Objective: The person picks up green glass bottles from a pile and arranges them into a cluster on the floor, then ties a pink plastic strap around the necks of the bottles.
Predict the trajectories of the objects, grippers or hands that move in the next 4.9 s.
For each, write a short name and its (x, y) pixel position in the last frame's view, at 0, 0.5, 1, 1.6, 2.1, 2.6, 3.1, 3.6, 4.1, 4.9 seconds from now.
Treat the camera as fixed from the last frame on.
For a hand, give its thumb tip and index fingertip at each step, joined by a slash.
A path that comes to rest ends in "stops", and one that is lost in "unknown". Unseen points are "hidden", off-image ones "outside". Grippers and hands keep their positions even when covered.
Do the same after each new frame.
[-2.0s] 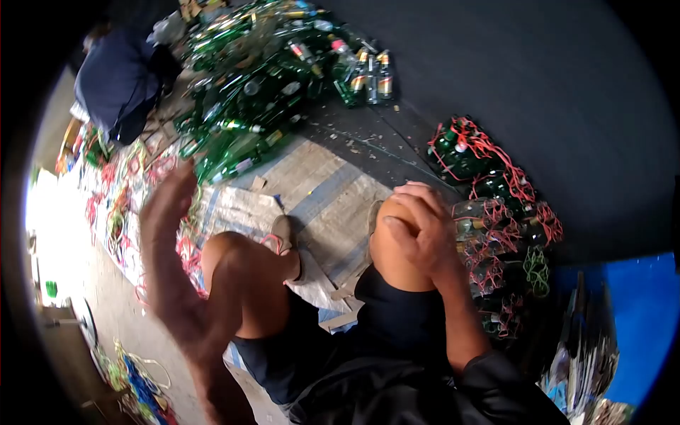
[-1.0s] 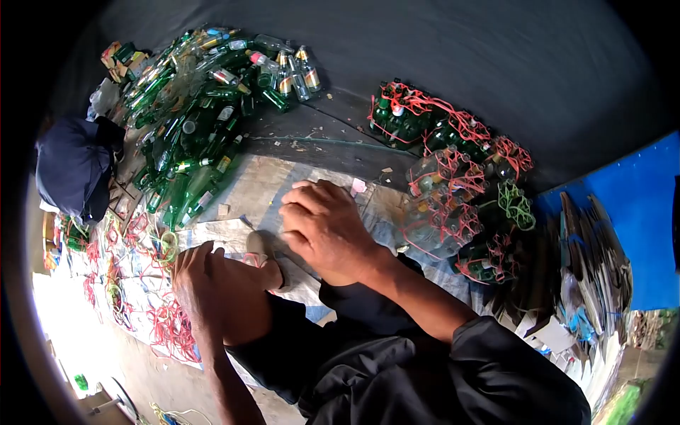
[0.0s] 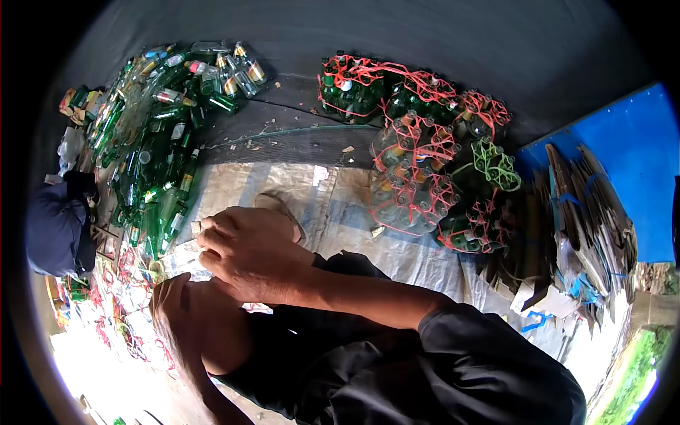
pink plastic strap: hidden hidden (158, 342) (158, 342) (158, 342) (158, 342) (158, 342) (158, 342) (185, 318) (204, 300)
left hand: (187, 289)/(183, 276) (185, 290)/(180, 285) (179, 300)/(168, 295) (175, 308)/(164, 299) (169, 309)/(158, 300) (165, 311)/(155, 303) (162, 334)/(150, 326) (228, 331)/(225, 327) (222, 303)/(224, 300) (220, 288)/(220, 285)
right hand: (221, 281)/(219, 262) (215, 281)/(197, 263) (201, 282)/(183, 269) (202, 281)/(185, 273) (200, 281)/(189, 271) (197, 280)/(185, 269) (197, 275)/(191, 259) (202, 267)/(196, 254) (208, 253)/(201, 241) (204, 252)/(200, 240)

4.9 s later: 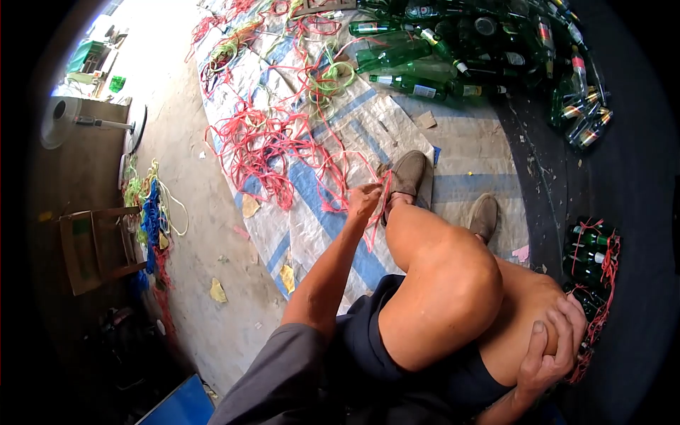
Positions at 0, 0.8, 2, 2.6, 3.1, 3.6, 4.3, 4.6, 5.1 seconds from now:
pink plastic strap: (370, 191) (346, 226) (352, 203) (352, 205) (269, 188) (279, 200) stops
left hand: (379, 189)/(379, 185) (249, 228)/(249, 219) (383, 223)/(372, 203) (381, 221)/(379, 224) (201, 168)/(205, 162) (301, 233)/(290, 218) (378, 273)/(385, 238) (449, 343)/(453, 297) (435, 343)/(438, 294)
right hand: (544, 326)/(552, 312) (537, 333)/(547, 322) (545, 333)/(554, 319) (545, 330)/(553, 316) (545, 331)/(552, 317) (542, 333)/(553, 322) (544, 341)/(555, 327) stops

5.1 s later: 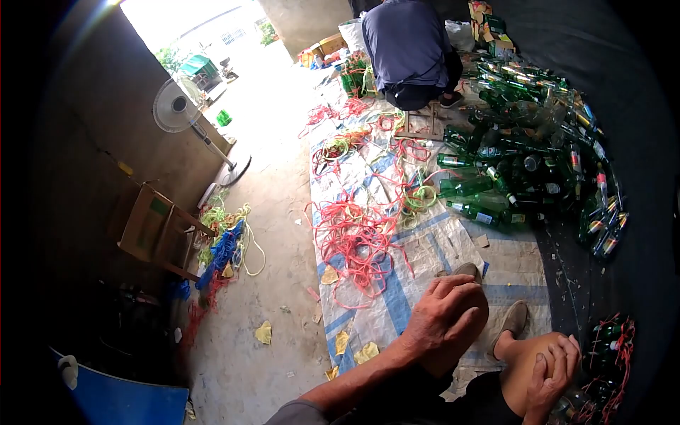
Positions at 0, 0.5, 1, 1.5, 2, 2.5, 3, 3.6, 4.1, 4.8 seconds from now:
left hand: (478, 314)/(481, 286) (469, 309)/(470, 283) (471, 311)/(474, 284) (465, 308)/(467, 281) (465, 306)/(469, 282) (465, 308)/(470, 284) (464, 307)/(468, 282) (464, 293)/(467, 275) (468, 268)/(466, 271) (471, 290)/(468, 288)

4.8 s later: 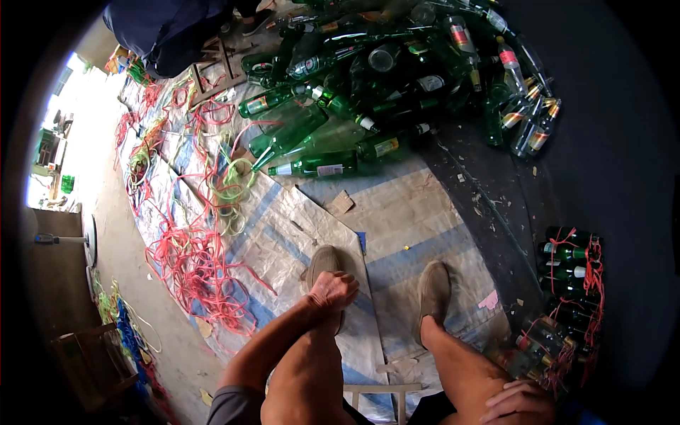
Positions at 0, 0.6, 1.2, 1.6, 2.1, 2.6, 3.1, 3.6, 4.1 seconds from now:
green glass bottle: (359, 76) (359, 76) (359, 72) (358, 73) (358, 73) (362, 85) (377, 110) (407, 148) (391, 195)
right hand: outside/(496, 419) (390, 179)/(391, 185) (351, 80)/(355, 93) (350, 80)/(353, 90) (353, 81)/(355, 93) (358, 96)/(360, 109) (391, 125)/(388, 142) (435, 174)/(432, 187) (412, 192)/(418, 188)

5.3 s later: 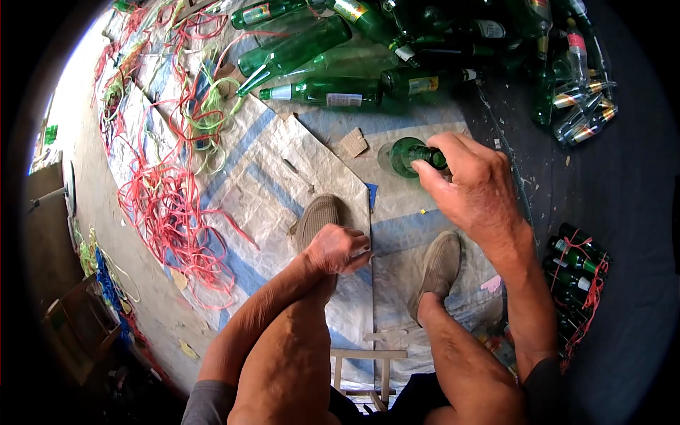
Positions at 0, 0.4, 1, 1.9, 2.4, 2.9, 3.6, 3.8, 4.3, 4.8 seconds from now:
green glass bottle: (412, 157) (403, 153) (396, 147) stops
clear glass bottle: outside outside outside outside outside outside (532, 127) (513, 181) (495, 186) (506, 175)
right hand: (423, 166)/(442, 155) (410, 165)/(430, 155) (401, 157)/(421, 137) outside outside (472, 7)/outside (546, 167)/(567, 158) (524, 214)/(532, 209) (488, 224)/(509, 208) (491, 190)/(511, 181)

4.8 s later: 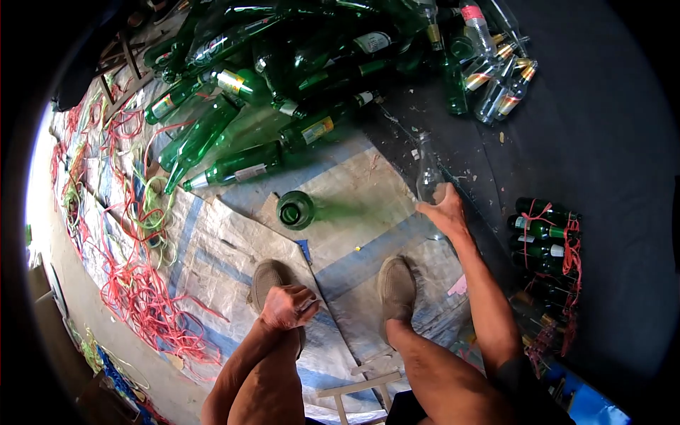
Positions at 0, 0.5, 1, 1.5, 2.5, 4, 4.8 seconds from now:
clear glass bottle: (431, 183) (473, 130) (470, 132) (468, 137) stops
green glass bottle: (455, 85) (455, 85) (455, 85) (455, 85) (454, 81) (470, 121) (467, 211)
right hand: (418, 204)/(439, 186) (452, 129)/(472, 128) (445, 134)/(468, 128) (457, 158)/(468, 142) (452, 109)/(462, 102) (475, 160)/(484, 148) (452, 221)/(471, 209)

